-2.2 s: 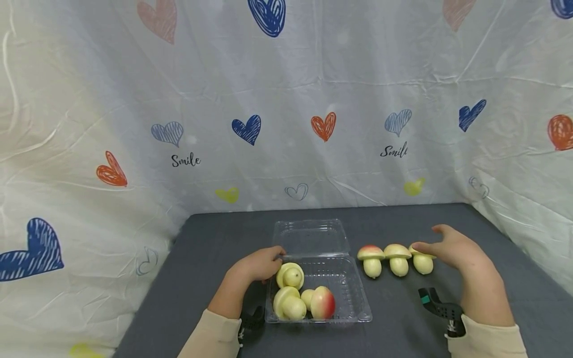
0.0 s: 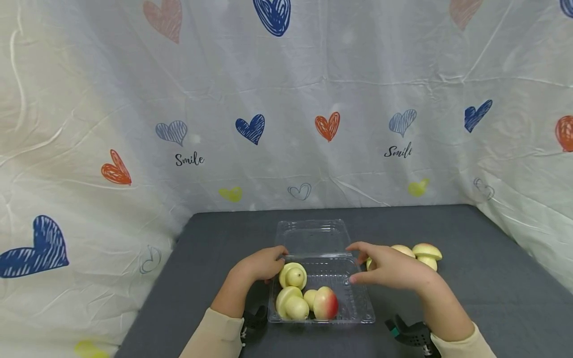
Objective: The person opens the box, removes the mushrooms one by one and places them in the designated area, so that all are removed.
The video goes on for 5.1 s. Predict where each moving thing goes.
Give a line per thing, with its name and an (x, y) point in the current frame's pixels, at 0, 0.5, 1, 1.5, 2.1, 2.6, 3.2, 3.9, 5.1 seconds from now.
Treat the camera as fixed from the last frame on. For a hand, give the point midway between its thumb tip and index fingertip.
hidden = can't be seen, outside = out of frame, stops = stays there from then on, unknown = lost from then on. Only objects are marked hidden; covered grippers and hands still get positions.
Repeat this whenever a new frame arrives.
red-capped toy mushroom: (322, 302) (322, 302) (322, 302) (319, 302) (321, 295) (322, 295) (323, 298) (325, 295) (342, 278)
right hand: (345, 267) (329, 283) (322, 293) (316, 301) (320, 295) (320, 293) (320, 291) (326, 291) (344, 274)

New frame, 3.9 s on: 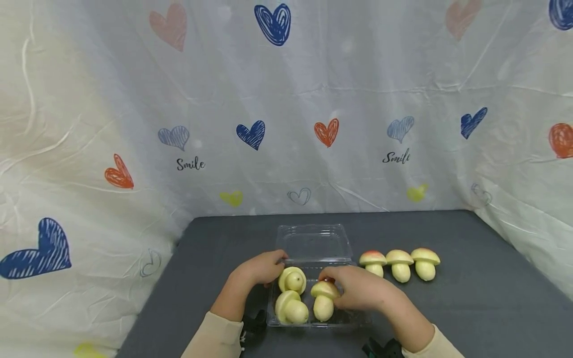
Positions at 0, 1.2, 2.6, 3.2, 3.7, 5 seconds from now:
red-capped toy mushroom: (324, 299) (341, 283) (347, 285) (349, 285) (357, 280) (378, 285)
left hand: (285, 263) (275, 268) (275, 276) (274, 279) stops
right hand: (325, 295) (343, 278) (345, 273) (347, 276) (356, 272) (378, 278)

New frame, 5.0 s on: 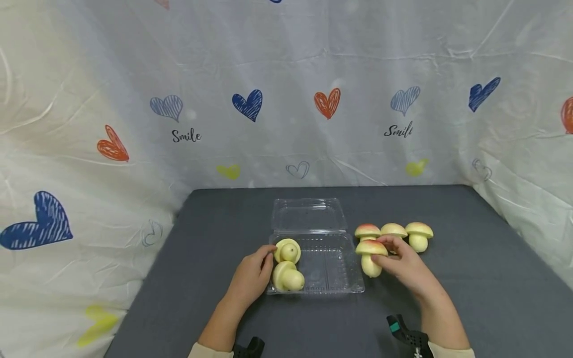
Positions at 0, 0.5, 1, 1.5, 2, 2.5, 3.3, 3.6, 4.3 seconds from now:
right hand: (371, 250) (374, 256) (372, 259) (374, 258) (375, 259) (374, 253) (366, 242) (357, 243) (336, 249)

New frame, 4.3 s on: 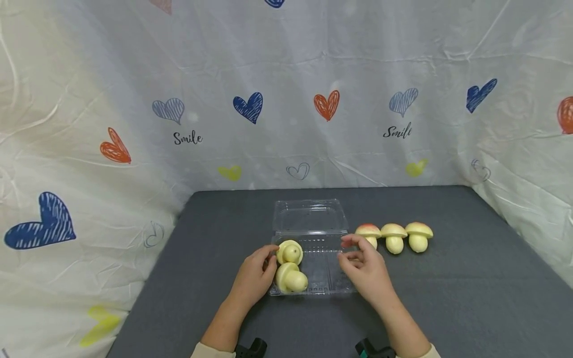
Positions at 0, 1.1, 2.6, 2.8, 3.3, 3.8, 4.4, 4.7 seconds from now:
red-capped toy mushroom: (292, 278) (292, 278) (293, 279) (294, 275) (304, 268) (308, 257) (316, 250) (320, 250)
right hand: (337, 249) (303, 269) (296, 278) (299, 275) (309, 269) (315, 260) (323, 258) (327, 251)

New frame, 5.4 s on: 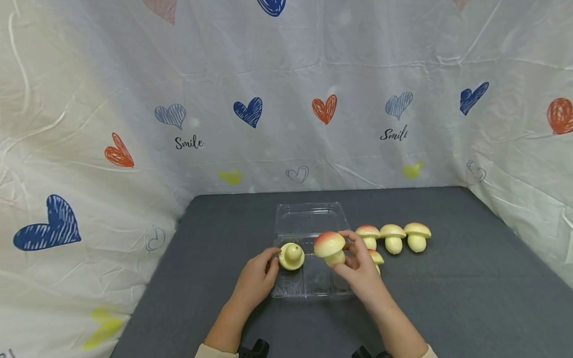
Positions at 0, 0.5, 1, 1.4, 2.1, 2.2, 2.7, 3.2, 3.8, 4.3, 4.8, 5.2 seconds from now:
red-capped toy mushroom: (330, 249) (337, 249) (341, 246) (349, 244) (368, 238) (370, 238) (382, 235) (389, 245) (396, 258) (398, 262) stops
right hand: (334, 250) (340, 252) (344, 247) (351, 241) (370, 233) (372, 234) (384, 232) (393, 240) (398, 252) (401, 256) stops

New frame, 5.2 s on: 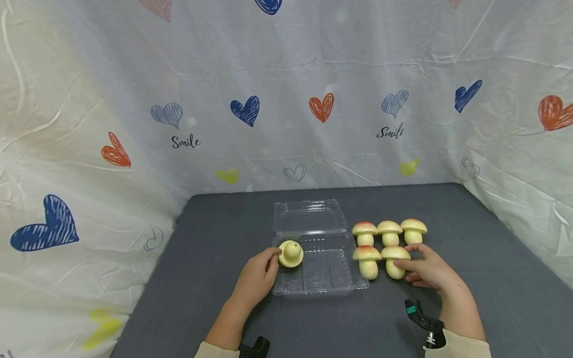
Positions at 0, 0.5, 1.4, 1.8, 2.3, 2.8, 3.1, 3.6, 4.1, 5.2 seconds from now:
pale yellow toy mushroom: (290, 254) (290, 254) (290, 254) (290, 254) (290, 254) (294, 259) (293, 263) stops
right hand: (398, 254) (400, 256) (397, 235) (383, 231) (374, 234) (374, 235) (370, 236) (350, 247) (341, 249) (316, 260)

